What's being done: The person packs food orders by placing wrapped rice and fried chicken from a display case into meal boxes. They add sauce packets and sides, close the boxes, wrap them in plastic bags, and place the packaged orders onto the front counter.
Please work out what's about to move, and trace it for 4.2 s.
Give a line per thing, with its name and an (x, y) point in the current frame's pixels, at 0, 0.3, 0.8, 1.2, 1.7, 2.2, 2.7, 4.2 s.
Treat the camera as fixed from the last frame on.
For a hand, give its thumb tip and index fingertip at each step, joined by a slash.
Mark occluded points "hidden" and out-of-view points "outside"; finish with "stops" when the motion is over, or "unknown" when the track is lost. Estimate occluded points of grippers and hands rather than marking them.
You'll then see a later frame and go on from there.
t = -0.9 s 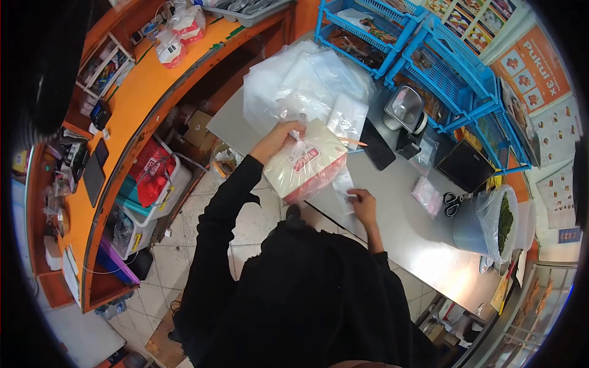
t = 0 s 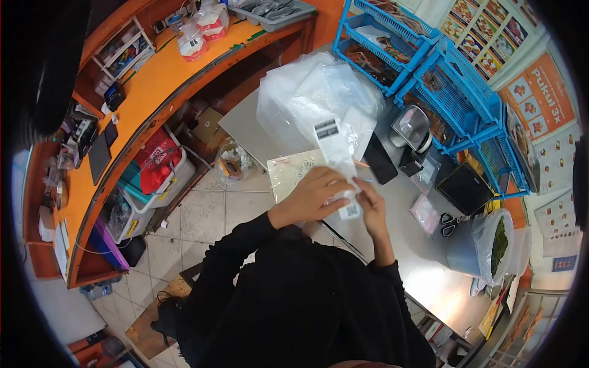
white printed receipt: (338, 166) (338, 183) (339, 178) (340, 173) (337, 174) (336, 176) (336, 175) (338, 181)
left hand: (348, 203)/(351, 187) (335, 196)/(340, 176) (337, 195)/(340, 175) (338, 192)/(341, 171) (336, 193)/(338, 173) (334, 196)/(336, 176) (336, 195)/(337, 175) (336, 217)/(328, 209)
right hand: (357, 198)/(354, 182) (389, 194)/(389, 192) (427, 157)/(420, 162) (413, 170)/(408, 178) (412, 170)/(406, 177) (408, 173)/(404, 180) (345, 155)/(339, 154) (424, 165)/(420, 170)

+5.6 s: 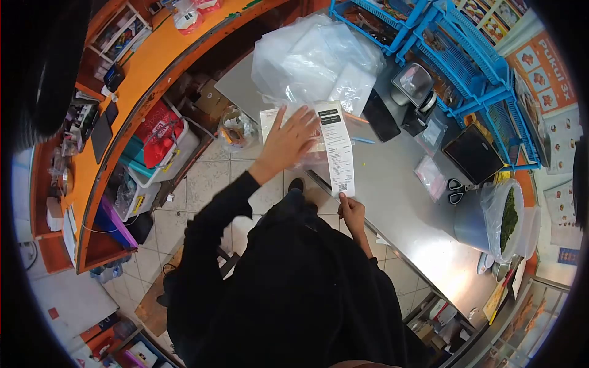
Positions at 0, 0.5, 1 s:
meal box in clear plastic bag: (300, 136) (283, 135) (169, 131)
white printed receipt: (338, 150) (327, 145) (176, 122)
left hand: (313, 142)/(317, 123) (298, 117)/(291, 116) (141, 105)/(147, 108)
right hand: (342, 194)/(339, 210) (317, 189)/(315, 200) (199, 134)/(198, 130)

